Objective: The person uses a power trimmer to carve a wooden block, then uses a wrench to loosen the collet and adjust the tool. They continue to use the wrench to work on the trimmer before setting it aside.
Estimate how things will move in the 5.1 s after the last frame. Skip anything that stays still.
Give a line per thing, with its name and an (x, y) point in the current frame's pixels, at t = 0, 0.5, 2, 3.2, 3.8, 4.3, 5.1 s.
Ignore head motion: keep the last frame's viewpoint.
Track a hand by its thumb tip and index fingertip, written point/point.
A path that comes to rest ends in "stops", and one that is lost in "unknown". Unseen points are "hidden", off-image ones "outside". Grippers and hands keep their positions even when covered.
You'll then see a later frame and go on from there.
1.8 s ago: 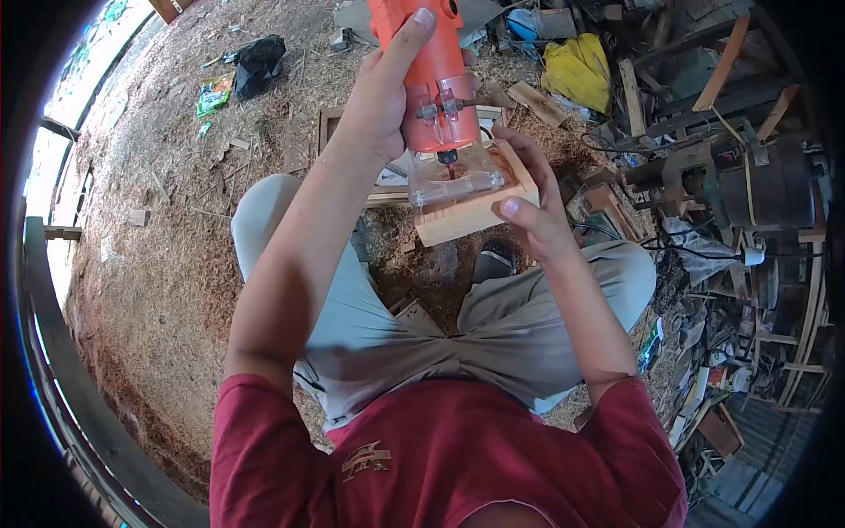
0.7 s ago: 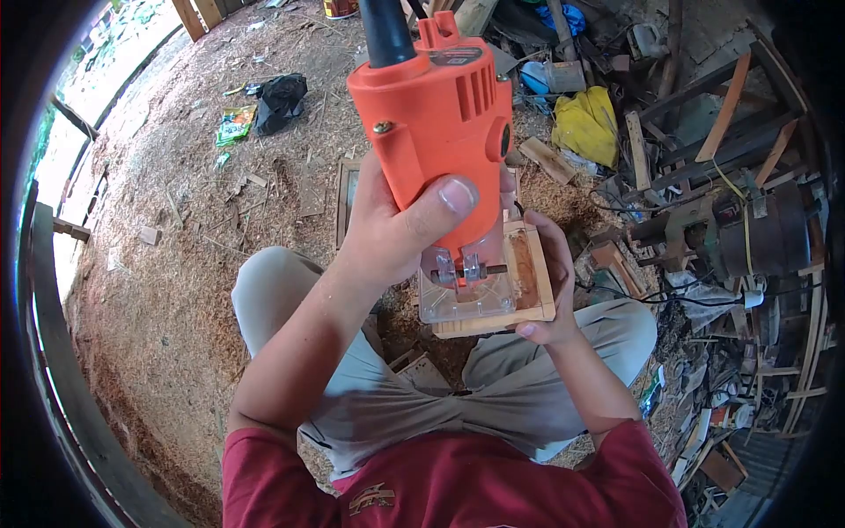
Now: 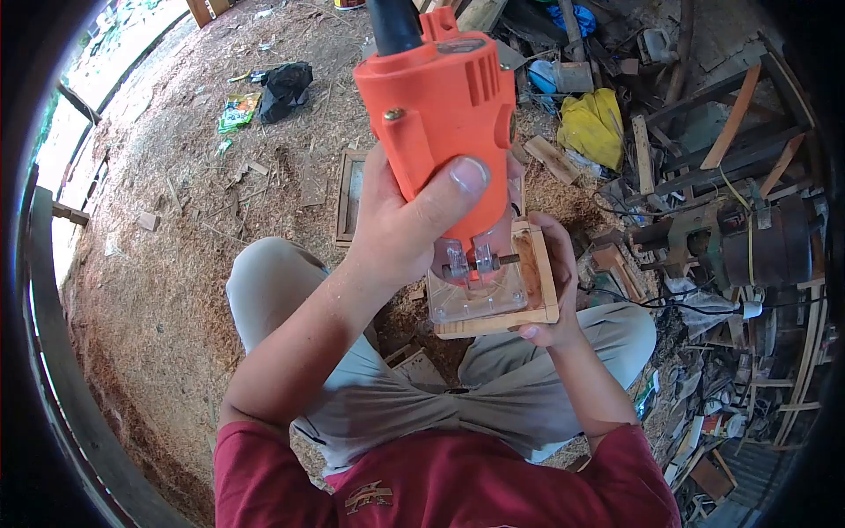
orange power trimmer: (453, 148) (448, 151) (458, 183) (455, 179) (450, 171) (468, 175) (470, 170)
hollowed wooden block: (499, 281) (492, 282) (479, 290) (478, 285) (478, 283) (479, 282) (485, 285)
left hand: (468, 166)/(488, 127) (461, 153)/(482, 115) (482, 230)/(497, 150) (476, 208)/(494, 144) (464, 199)/(487, 138) (485, 213)/(505, 151) (477, 221)/(497, 140)
right hand: (519, 327)/(533, 216) (514, 325)/(529, 214) (500, 333)/(519, 217) (501, 324)/(514, 213) (496, 326)/(515, 216) (500, 322)/(515, 215) (508, 329)/(525, 213)

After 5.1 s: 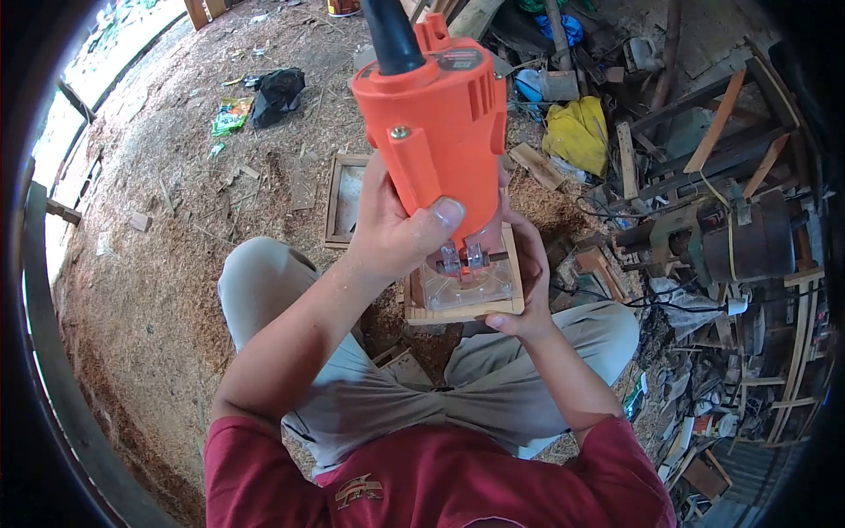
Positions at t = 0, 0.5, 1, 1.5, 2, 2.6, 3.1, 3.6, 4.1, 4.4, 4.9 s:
orange power trimmer: (448, 165) (438, 163) (438, 175) (445, 183) (457, 178) (456, 168) (459, 169) (454, 166) stops
left hand: (451, 204)/(475, 141) (441, 196)/(469, 137) (442, 214)/(473, 149) (458, 228)/(483, 151) (474, 215)/(486, 153) (468, 198)/(486, 142) (469, 205)/(486, 141) (462, 193)/(478, 138) (461, 203)/(474, 145) (452, 194)/(468, 143) (463, 191)/(474, 146)

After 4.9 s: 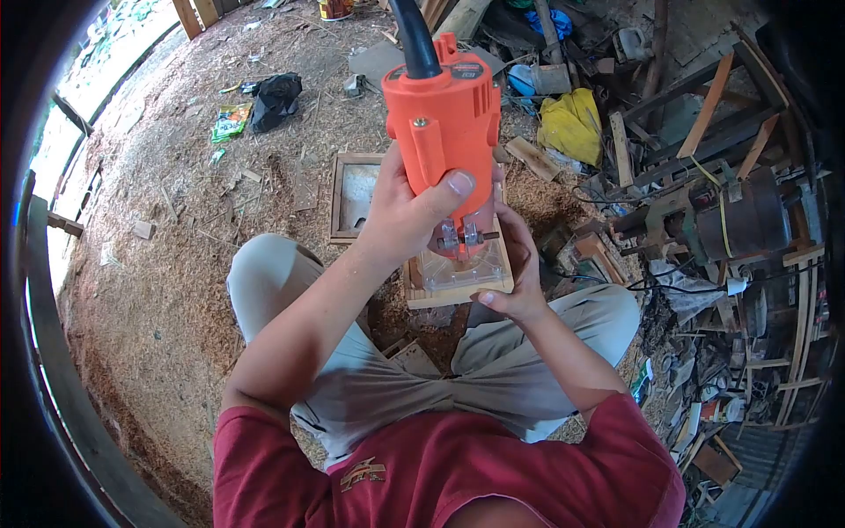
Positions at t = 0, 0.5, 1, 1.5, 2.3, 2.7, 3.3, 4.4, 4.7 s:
orange power trimmer: (449, 153) (447, 155) (443, 150) (399, 118) (445, 122) (461, 163) (462, 198) (634, 175) (568, 180)
hollowed wooden block: (458, 263) (456, 262) (456, 260) (434, 234) hidden hidden hidden (459, 195) (459, 195)
left hand: (462, 169)/(470, 134) (468, 177)/(474, 133) (454, 162)/(462, 129) (407, 100)/(413, 84) (456, 102)/(452, 95) (469, 140)/(465, 136) (478, 187)/(471, 182) (450, 159)/(441, 158) (511, 233)/(486, 150)
right hand: (478, 296)/(489, 203) (478, 296)/(487, 203) (473, 295)/(487, 202) (434, 260)/(462, 210) (516, 175)/(507, 176) (505, 193)/(479, 190) (471, 214)/(458, 202) (642, 172)/(639, 161) (569, 180)/(577, 168)

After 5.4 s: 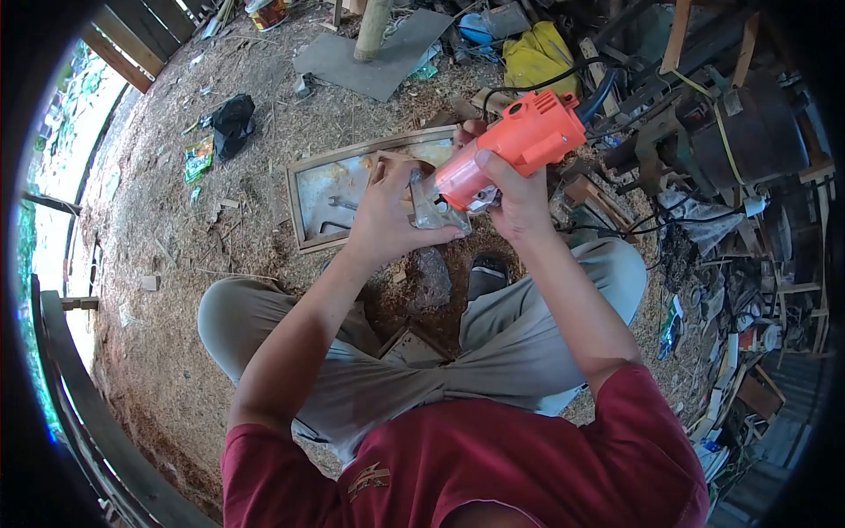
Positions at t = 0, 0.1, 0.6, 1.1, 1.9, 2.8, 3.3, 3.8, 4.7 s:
orange power trimmer: (504, 153) (504, 153) (509, 159) (497, 165) (531, 151) (568, 160) (555, 165) (544, 163) (519, 154)
hollowed wooden block: (393, 172) (393, 172) (393, 172) (393, 172) (406, 179) (467, 208) (478, 215) (469, 219) (468, 234)
left hand: (457, 236)/(424, 171) (454, 237)/(426, 172) (464, 250)/(448, 188) (457, 255)/(438, 190) (390, 205)/(382, 144) (465, 252)/(427, 159) (472, 248)/(437, 167) (463, 223)/(432, 170) (456, 220)/(431, 182)
right hand: (482, 154)/(492, 122) (478, 157)/(494, 121) (478, 171)/(496, 128) (469, 171)/(488, 139) (506, 152)/(524, 122) (536, 170)/(553, 125) (512, 176)/(534, 131) (500, 178)/(519, 133) (499, 170)/(501, 122)

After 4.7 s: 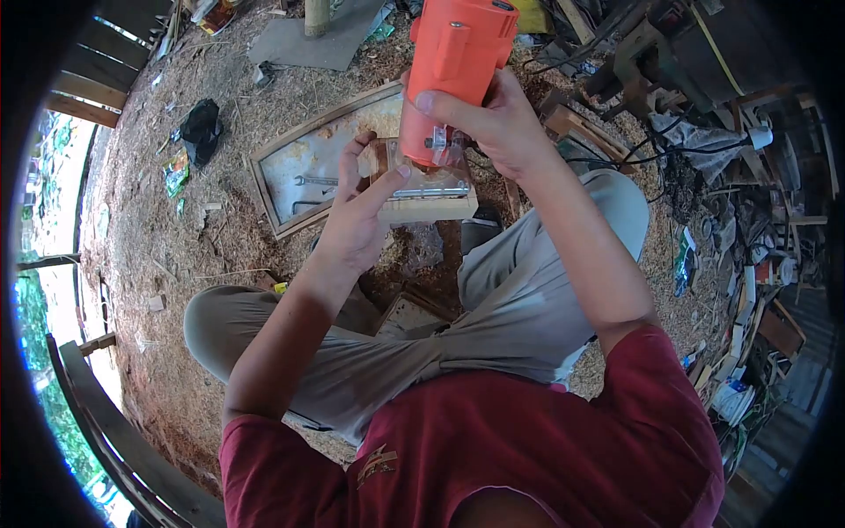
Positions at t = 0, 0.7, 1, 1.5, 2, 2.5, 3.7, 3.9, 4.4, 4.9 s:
right hand: (424, 104)/(423, 52) (416, 121)/(413, 66) (419, 121)/(418, 61) (409, 127)/(409, 74) (408, 141)/(407, 99) (406, 129)/(405, 80) (407, 129)/(409, 68) (407, 130)/(408, 80) (407, 127)/(408, 90) (407, 126)/(409, 92)

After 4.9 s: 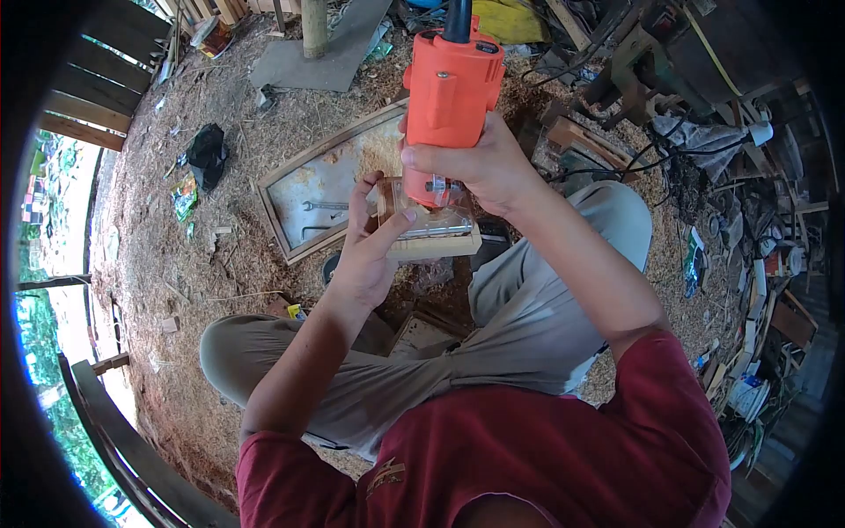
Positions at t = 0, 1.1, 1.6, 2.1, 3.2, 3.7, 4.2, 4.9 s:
left hand: (410, 212)/(381, 174) (409, 212)/(380, 172) (407, 215)/(376, 173) (403, 215)/(373, 173) (404, 217)/(378, 172) (407, 216)/(377, 169) (389, 198)/(383, 174) (389, 202)/(384, 177)
right hand: (408, 159)/(408, 123) (409, 160)/(409, 121) (401, 170)/(401, 127) (397, 175)/(397, 134) (395, 165)/(403, 144) (403, 166)/(407, 142) (403, 173)/(405, 151) (405, 171)/(407, 133)

